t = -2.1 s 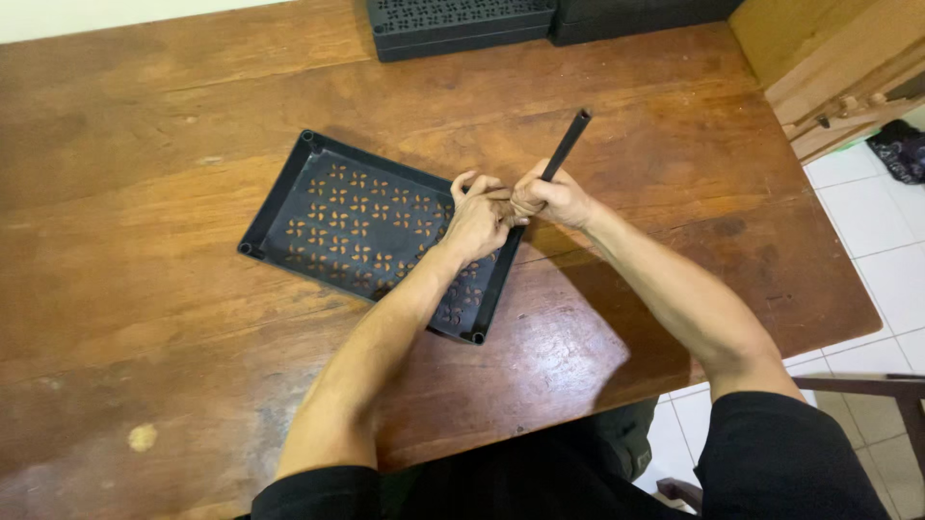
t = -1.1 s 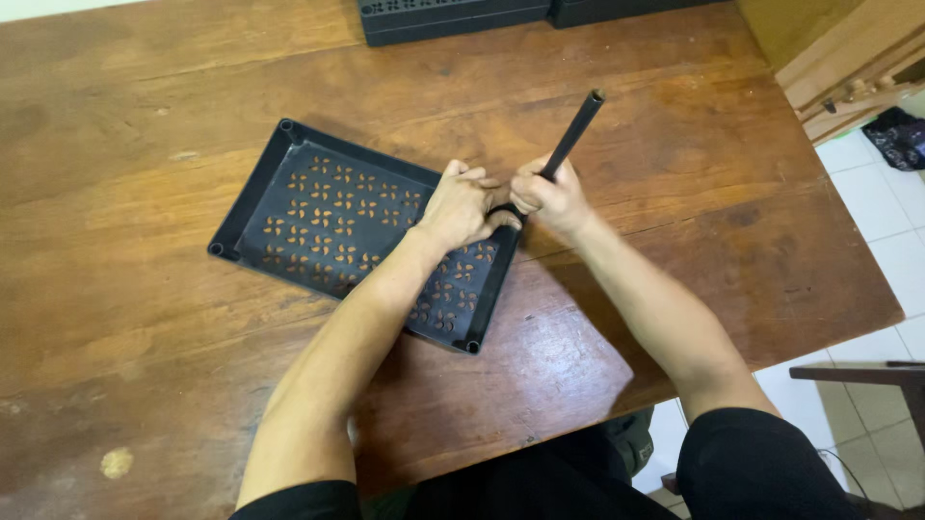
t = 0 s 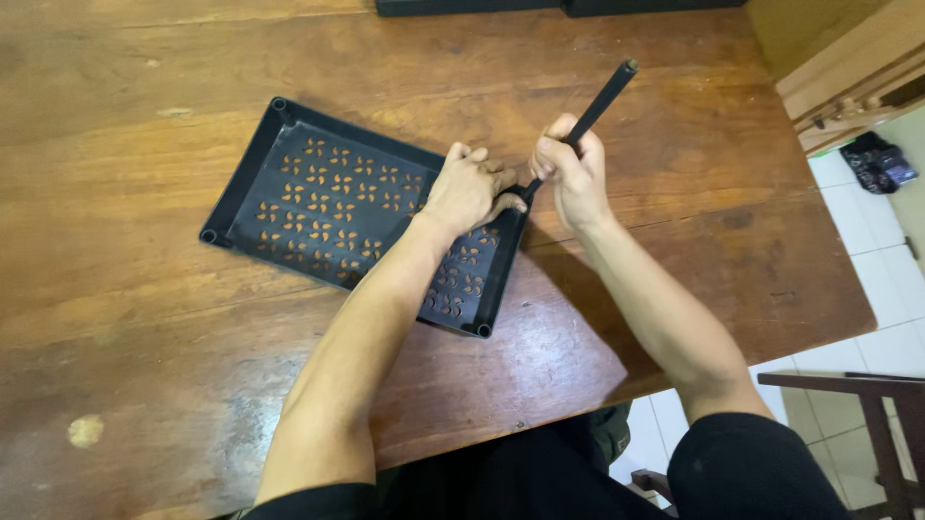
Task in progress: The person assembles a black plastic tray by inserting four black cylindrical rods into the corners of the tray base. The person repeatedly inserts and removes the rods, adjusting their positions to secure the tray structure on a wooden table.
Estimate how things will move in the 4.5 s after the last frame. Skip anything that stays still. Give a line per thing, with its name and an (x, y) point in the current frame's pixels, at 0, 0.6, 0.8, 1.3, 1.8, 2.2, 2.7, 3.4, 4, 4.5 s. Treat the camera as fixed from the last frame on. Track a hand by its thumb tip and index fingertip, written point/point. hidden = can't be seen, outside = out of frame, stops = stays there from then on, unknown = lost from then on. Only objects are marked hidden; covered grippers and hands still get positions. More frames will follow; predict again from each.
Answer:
black perforated plastic tray: (366, 217) (375, 237) (370, 225) (359, 213) (349, 157) (354, 130) (331, 130) (310, 119) (286, 86) (323, 110)
black cylindrical rod: (577, 131) (575, 113) (570, 117) (571, 137) (534, 155) (477, 169) (521, 169) (528, 205) (495, 145) (401, 54)
left hand: (524, 206)/(506, 189) (519, 189)/(500, 171) (516, 194)/(499, 175) (512, 215)/(506, 190) (476, 255)/(483, 198) (458, 236)/(445, 238) (448, 236)/(430, 232) (401, 258)/(406, 233) (342, 216)/(335, 174) (351, 230)/(337, 226)
right hand: (541, 145)/(556, 157) (521, 135)/(548, 164) (522, 147)/(552, 167) (520, 172)/(554, 189) (496, 182)/(507, 199) (429, 188)/(460, 215) (467, 192)/(486, 218) (472, 273)/(475, 244) (438, 186)/(414, 173) (466, 148)/(498, 81)

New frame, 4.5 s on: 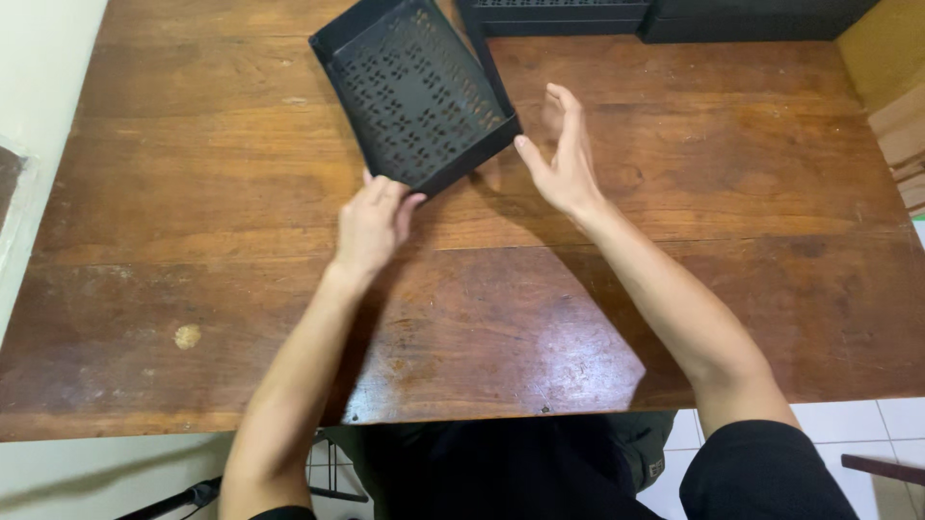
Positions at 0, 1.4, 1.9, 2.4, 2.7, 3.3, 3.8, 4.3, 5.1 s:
black perforated plastic tray: (412, 92) (364, 117) (363, 114) (370, 150) (370, 153) (366, 151) (372, 154) (364, 150) (479, 216)
black cylindrical rod: (480, 51) (541, 172) (568, 125) (593, 106) (598, 107) (599, 103) (601, 106) (588, 109) (620, 37)
left hand: (420, 196)/(409, 191) (511, 80)/(547, 34) (509, 43)/(498, 3) (508, 43)/(501, 3) (508, 43)/outside (511, 42)/outside (512, 38)/outside (505, 44)/outside (510, 98)/(476, 29)
right hand: (526, 135)/(560, 76) (520, 96)/(530, 91) (555, 106)/(571, 117) (556, 82)/(566, 75) (555, 76)/(571, 70) (560, 90)/(569, 56) (527, 50)/(546, 50) (522, 44)/(534, 61) (520, 61)/(528, 39)

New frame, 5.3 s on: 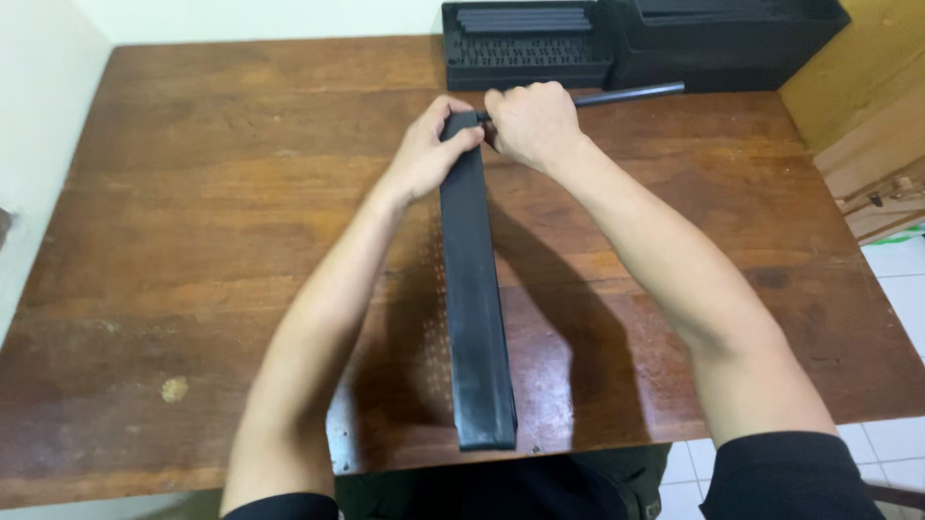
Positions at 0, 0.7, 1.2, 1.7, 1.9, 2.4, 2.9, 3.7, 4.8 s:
black perforated plastic tray: (471, 274) (511, 292) (517, 284) (507, 276) (516, 280) (524, 296) (523, 274) (569, 142) (559, 111)
black cylindrical rod: (581, 103) (594, 116) (597, 114) (590, 114) (590, 122) (592, 122) (541, 53) (419, 108) (423, 174)
left hand: (482, 137)/(469, 117) (490, 145)/(486, 132) (490, 150)/(493, 133) (483, 154)/(483, 139) (485, 159)/(485, 145) (485, 161)/(483, 147) (445, 134)/(436, 113) (501, 172)/(495, 172) (517, 202)/(510, 191)
right hand: (492, 129)/(503, 115) (523, 148)/(527, 147) (513, 134)/(522, 132) (519, 130)/(529, 130) (574, 112)/(584, 115) (577, 102)/(587, 118) (569, 162)/(574, 155) (594, 114)/(590, 89) (529, 218)/(540, 179)

